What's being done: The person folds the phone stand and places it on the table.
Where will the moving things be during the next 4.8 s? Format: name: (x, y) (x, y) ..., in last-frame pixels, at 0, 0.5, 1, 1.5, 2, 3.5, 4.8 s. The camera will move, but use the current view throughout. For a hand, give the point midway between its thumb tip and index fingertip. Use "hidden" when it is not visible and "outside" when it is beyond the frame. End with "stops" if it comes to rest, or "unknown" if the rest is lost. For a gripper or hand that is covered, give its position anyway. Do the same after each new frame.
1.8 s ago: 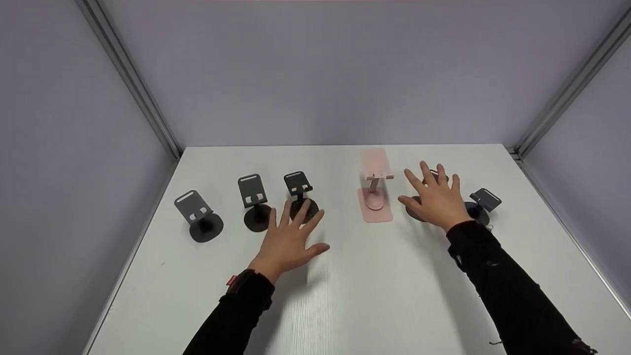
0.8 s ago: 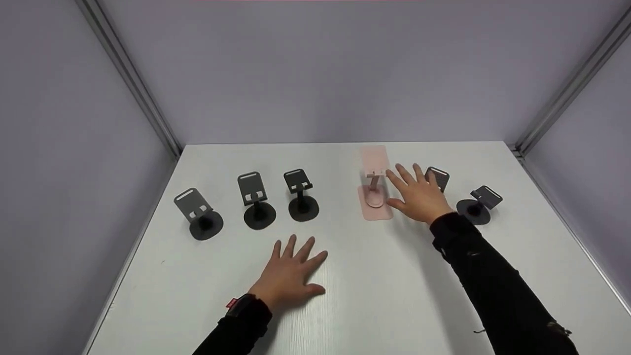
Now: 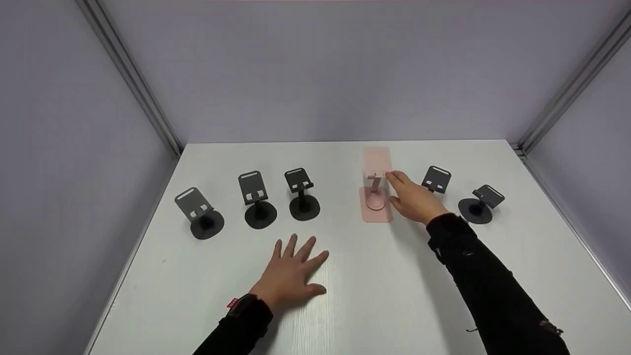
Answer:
pink folding phone stand: (377, 183) (377, 188) (377, 189) (381, 200) (380, 202) (374, 210) (344, 216)
right hand: (386, 186) (390, 179) (385, 181) (388, 196) (393, 186) (388, 195) (363, 209)

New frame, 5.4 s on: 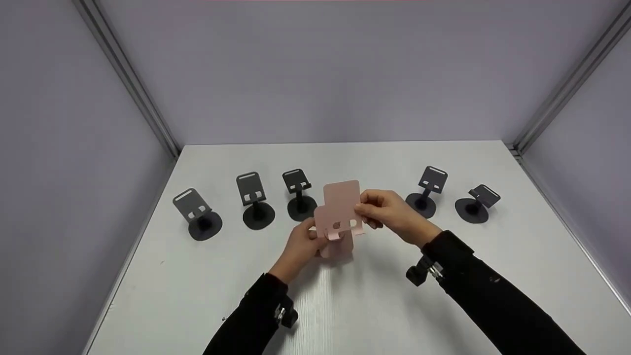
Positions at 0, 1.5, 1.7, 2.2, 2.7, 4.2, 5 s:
pink folding phone stand: (338, 217) (336, 222) (341, 226) (341, 230) (342, 232) (342, 236) (334, 231)
left hand: (327, 233) (316, 228) (319, 228) (317, 228) (317, 228) (318, 231) (311, 228)
right hand: (358, 213) (361, 200) (358, 203) (353, 208) (351, 210) (347, 217) (349, 231)

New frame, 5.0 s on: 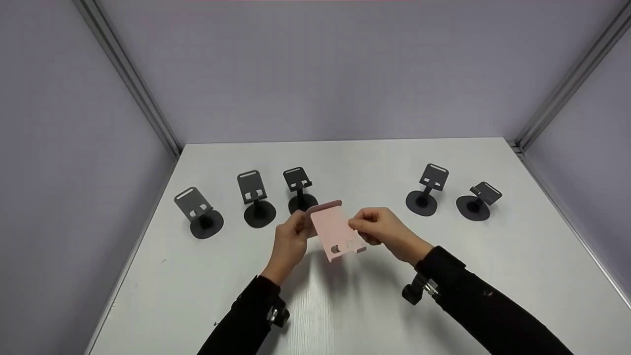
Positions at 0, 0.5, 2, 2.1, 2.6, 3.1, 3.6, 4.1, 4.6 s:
left hand: (312, 226) (307, 224) (310, 227) (312, 226) (316, 229) (317, 229) (319, 230) (320, 231) (324, 232)
right hand: (350, 228) (353, 240) (353, 248) stops

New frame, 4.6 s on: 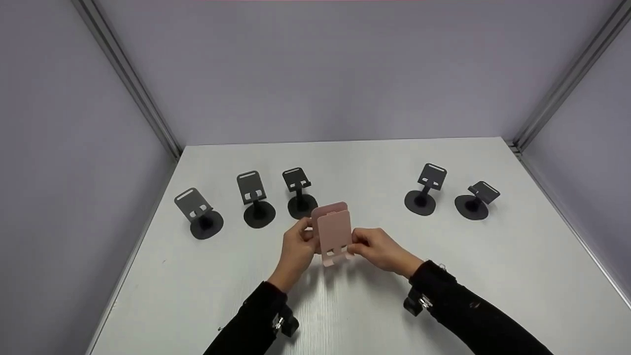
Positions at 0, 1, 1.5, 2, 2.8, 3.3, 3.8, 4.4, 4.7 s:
pink folding phone stand: (333, 233) (335, 236) (340, 246) (362, 266) (380, 276) stops
left hand: (323, 231) (325, 238) (331, 250) (351, 269) (360, 279) (354, 271) (330, 253) (303, 228) (291, 218)
right hand: (350, 251) (351, 256) (361, 246) (380, 231) (391, 228) (392, 228) (391, 230) (395, 239) (395, 242)

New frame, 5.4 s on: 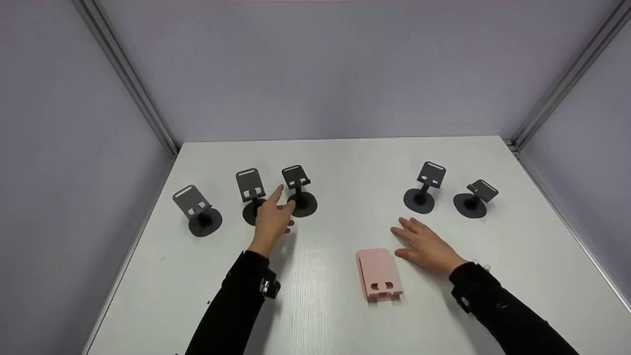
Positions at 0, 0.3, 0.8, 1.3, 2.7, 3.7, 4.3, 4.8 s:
black round-base phone stand: (299, 190) (299, 190) (299, 191) (300, 196) (312, 221) (326, 216) (336, 218) (345, 220)
left hand: (286, 193) (290, 189) (298, 189) (298, 194) (301, 214) (317, 220) (327, 226) (335, 229)
right hand: (394, 241) (394, 240) (394, 241) (394, 240) (394, 241) (395, 240) (383, 219) (362, 218)

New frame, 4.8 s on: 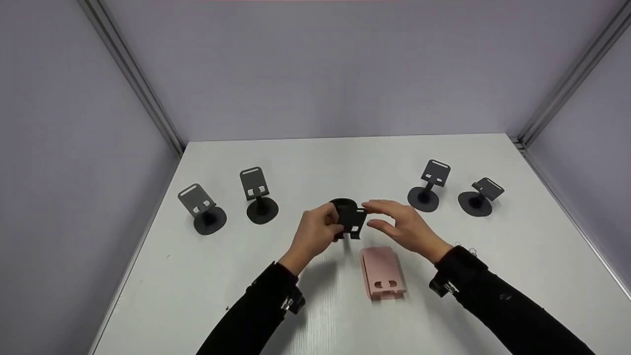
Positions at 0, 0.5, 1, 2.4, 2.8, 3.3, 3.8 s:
black round-base phone stand: (348, 218) (351, 216) (357, 218) (343, 233) stops
left hand: (339, 227) (342, 228) (344, 226) (330, 219) (330, 215) stops
right hand: (366, 216) (367, 221) (371, 220) (359, 233) stops

